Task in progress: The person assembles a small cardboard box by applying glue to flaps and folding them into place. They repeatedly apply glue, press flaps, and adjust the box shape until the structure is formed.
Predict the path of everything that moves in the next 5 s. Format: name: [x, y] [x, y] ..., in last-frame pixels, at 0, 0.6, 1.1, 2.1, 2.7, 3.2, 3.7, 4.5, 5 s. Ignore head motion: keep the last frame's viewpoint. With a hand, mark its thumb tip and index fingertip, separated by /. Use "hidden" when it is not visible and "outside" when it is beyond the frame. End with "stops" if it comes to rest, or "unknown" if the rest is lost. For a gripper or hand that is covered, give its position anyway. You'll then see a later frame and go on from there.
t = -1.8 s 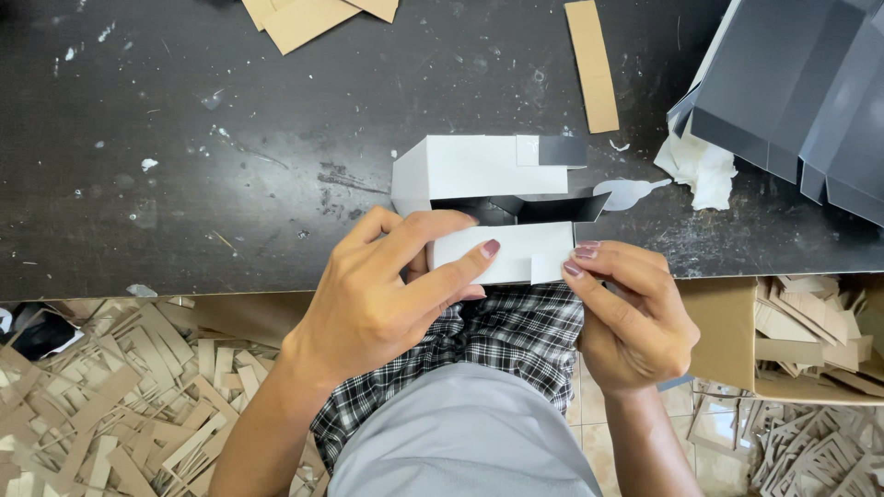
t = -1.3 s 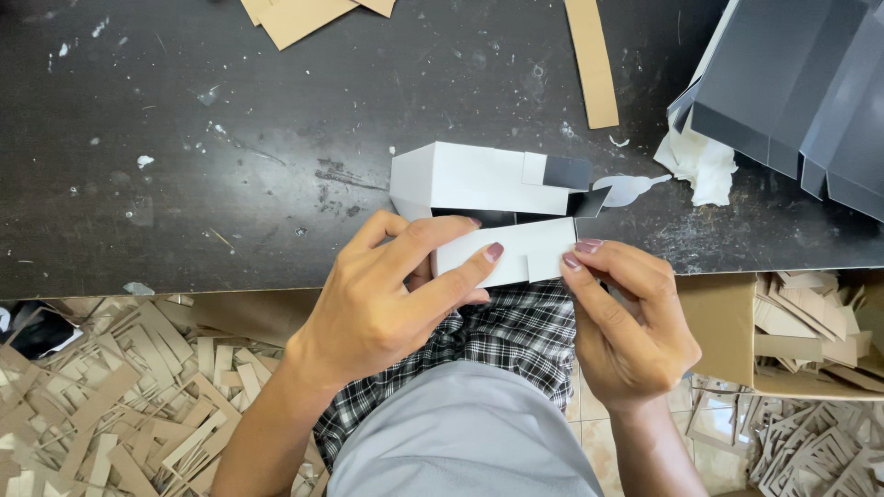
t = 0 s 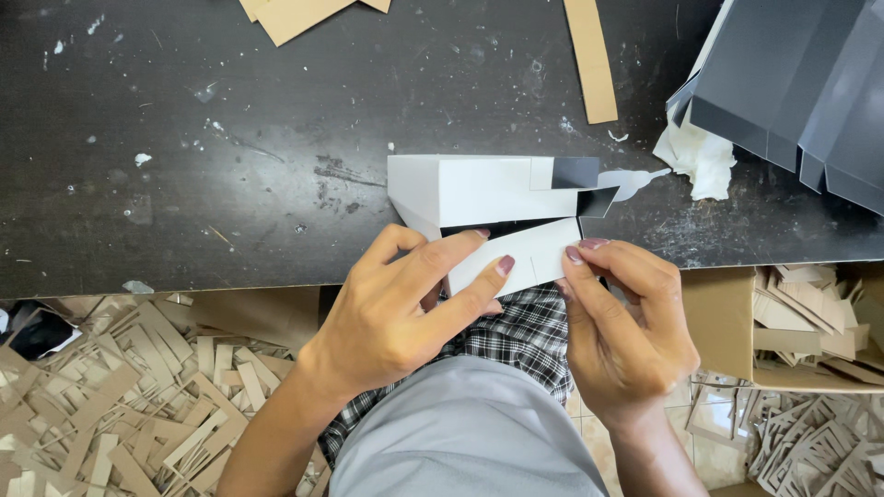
white cardboard box with black interior: [497, 221] [497, 220] [506, 220] [426, 162] [457, 182] [512, 196] [482, 206] [452, 214] [431, 221]
translucent plastic glue bottle: [624, 184] [624, 184] [624, 184] [624, 184] [624, 184] [624, 184] [624, 184] [620, 187] [589, 309]
left hand: [504, 283]/[502, 265] [497, 281]/[496, 263] [501, 287]/[506, 271] [283, 222]/[273, 197] [348, 223]/[353, 208] [398, 271]/[413, 271] [516, 289]/[514, 288] [488, 263]/[462, 240] [483, 267]/[451, 256]
right hand: [572, 261]/[567, 257] [565, 273]/[542, 273] [565, 292]/[578, 280] [573, 293]/[607, 225] [533, 292]/[575, 238] [587, 277]/[614, 234] [572, 284]/[540, 250] [601, 187]/[609, 168] [587, 318]/[602, 261]

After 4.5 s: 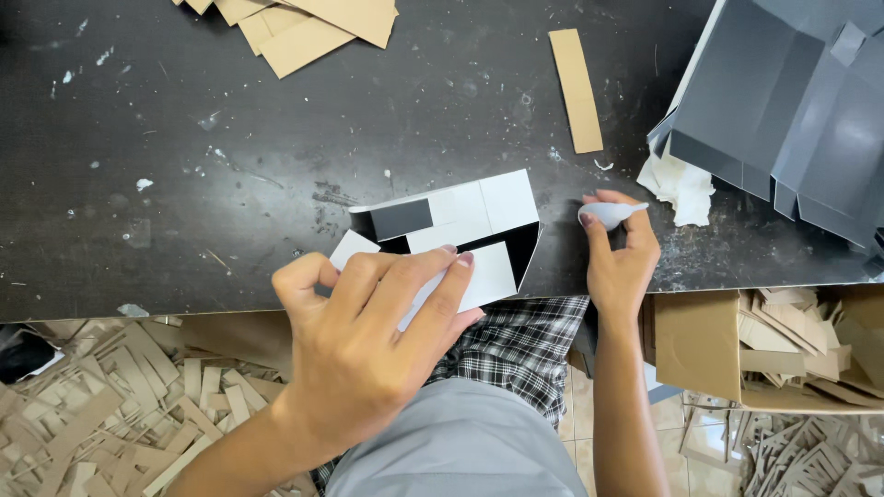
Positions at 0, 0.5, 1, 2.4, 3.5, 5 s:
white cardboard box with black interior: [449, 242] [430, 248] stops
translucent plastic glue bottle: [608, 214] [580, 333] [565, 355] [552, 354] [538, 360] [554, 370]
left hand: [484, 289]/[459, 267] [478, 292]/[448, 282] [480, 308]/[443, 297] [481, 306]/[434, 325] [485, 302]/[442, 314] [488, 296]/[440, 304]
right hand: [589, 213]/[597, 196] [578, 341]/[592, 286] [536, 354]/[583, 332] [521, 340]/[572, 335] [510, 341]/[551, 352] [524, 355]/[573, 364]

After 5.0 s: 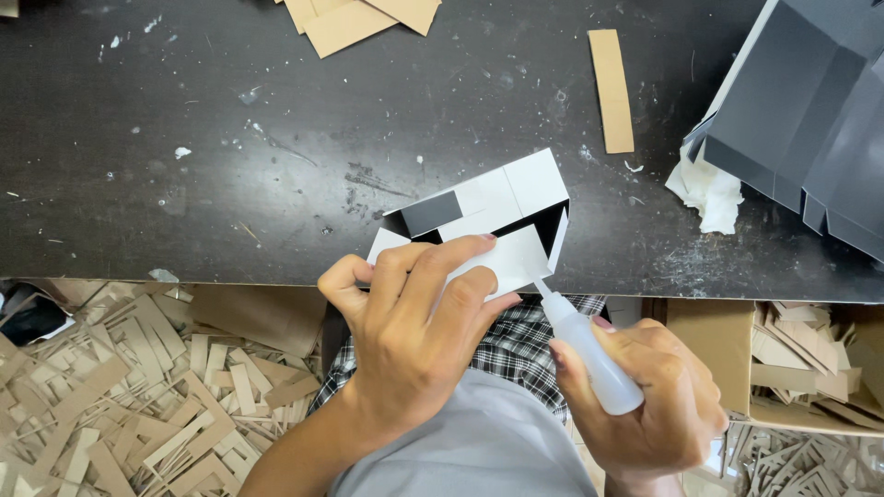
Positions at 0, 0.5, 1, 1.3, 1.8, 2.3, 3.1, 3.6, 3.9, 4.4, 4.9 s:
translucent plastic glue bottle: [593, 355] [602, 351] [639, 274] [627, 221] [606, 211] [598, 211] stops
left hand: [528, 280]/[481, 284] [526, 285]/[477, 285] [522, 272]/[472, 281] [522, 272]/[477, 276] [518, 276]/[466, 280] [517, 278]/[472, 273] [516, 282]/[497, 262] [511, 273]/[517, 262] [502, 272]/[514, 263] stops
right hand: [555, 342]/[603, 355] [569, 348]/[617, 346] [618, 285]/[628, 257] [603, 221]/[621, 213] [593, 221]/[635, 191] [563, 277]/[582, 218] [541, 289]/[539, 259] [538, 289]/[538, 265] [537, 287]/[534, 266] [530, 288]/[534, 267] [528, 299]/[526, 268]

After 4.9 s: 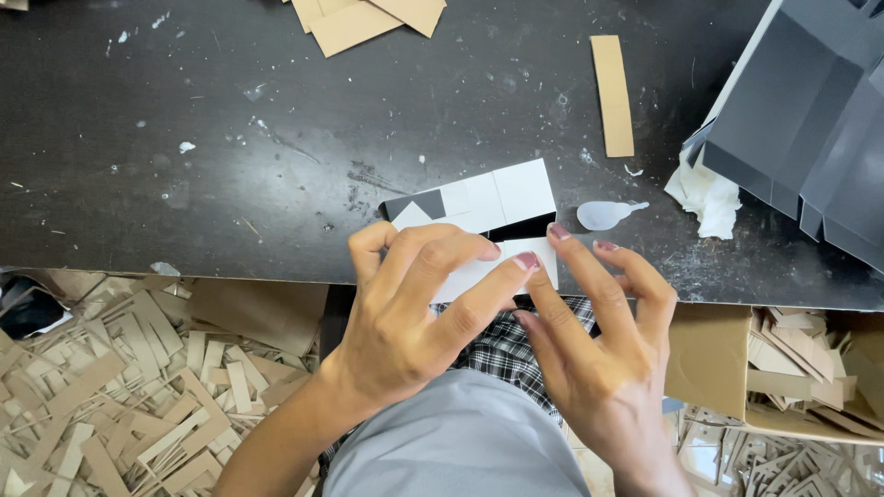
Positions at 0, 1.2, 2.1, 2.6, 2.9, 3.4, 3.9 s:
left hand: [503, 266]/[521, 263] [500, 280]/[514, 283] [496, 277]/[517, 289] stops

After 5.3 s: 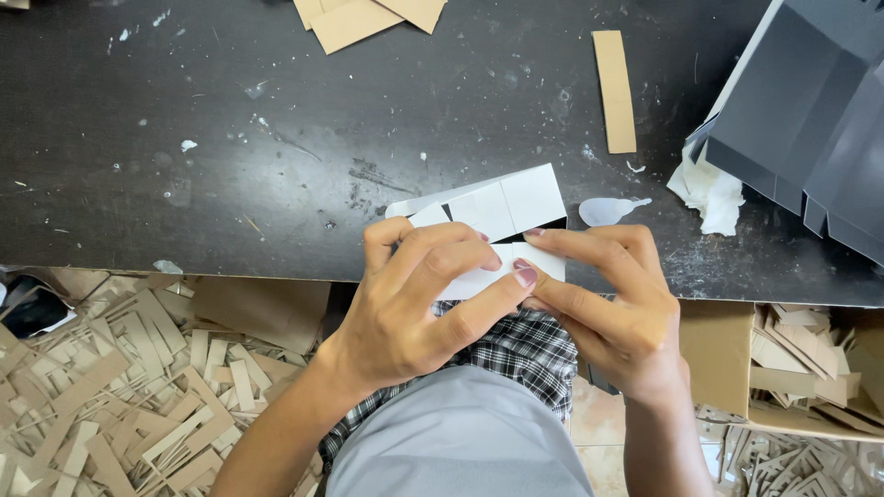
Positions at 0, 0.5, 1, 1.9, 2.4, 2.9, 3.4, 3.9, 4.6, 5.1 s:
white cardboard box with black interior: [482, 229] [480, 221] [480, 220] [479, 229] [477, 240] [482, 258] [487, 268] [486, 267] [492, 255] [489, 255]
translucent plastic glue bottle: [608, 210] [608, 210] [608, 210] [608, 210] [608, 210] [646, 243] [566, 325] [515, 315] [494, 301] [486, 307]
left hand: [503, 266]/[523, 274] [519, 267]/[516, 266] [514, 277]/[499, 257] [418, 277]/[389, 246] [416, 273]/[381, 240] [408, 279]/[376, 245] [413, 282]/[380, 264] [419, 289]/[394, 262] [423, 282]/[400, 252] [421, 279]/[398, 253]
right hand: [535, 292]/[521, 271] [549, 297]/[549, 265] [536, 299]/[547, 260] [725, 305]/[771, 295] [598, 221]/[612, 202] [639, 245]/[662, 212] [578, 332]/[606, 304] [547, 315]/[555, 300] [546, 301]/[532, 289] [549, 297]/[532, 294]

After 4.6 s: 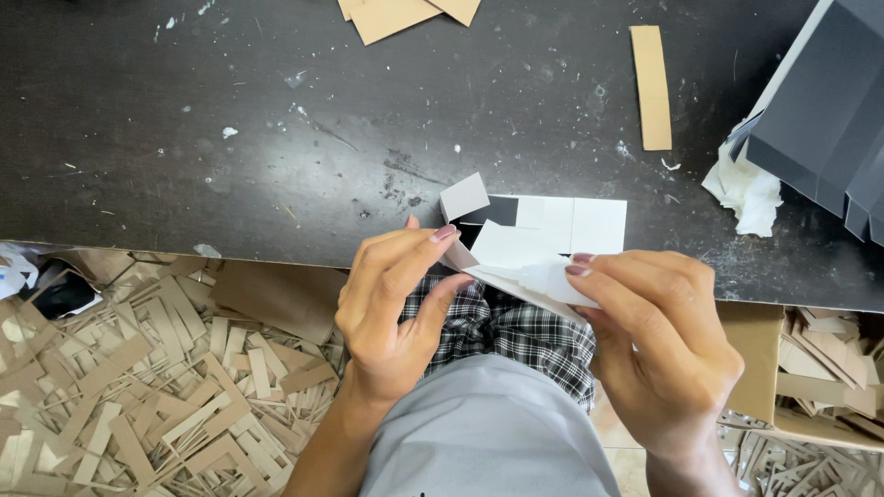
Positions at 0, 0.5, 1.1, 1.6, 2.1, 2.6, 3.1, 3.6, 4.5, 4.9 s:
translucent plastic glue bottle: [557, 282] [553, 286] [548, 285] [549, 284] [547, 285] [543, 283] [541, 282] [533, 281] [560, 291] [625, 292]
right hand: [591, 289]/[576, 277] [596, 285]/[579, 282] [594, 290]/[574, 279] [602, 286]/[573, 280] [606, 291]/[571, 281] [609, 289]/[570, 282] [619, 289]/[565, 284] [612, 292]/[557, 283] [624, 294]/[584, 289] [644, 300]/[656, 281]

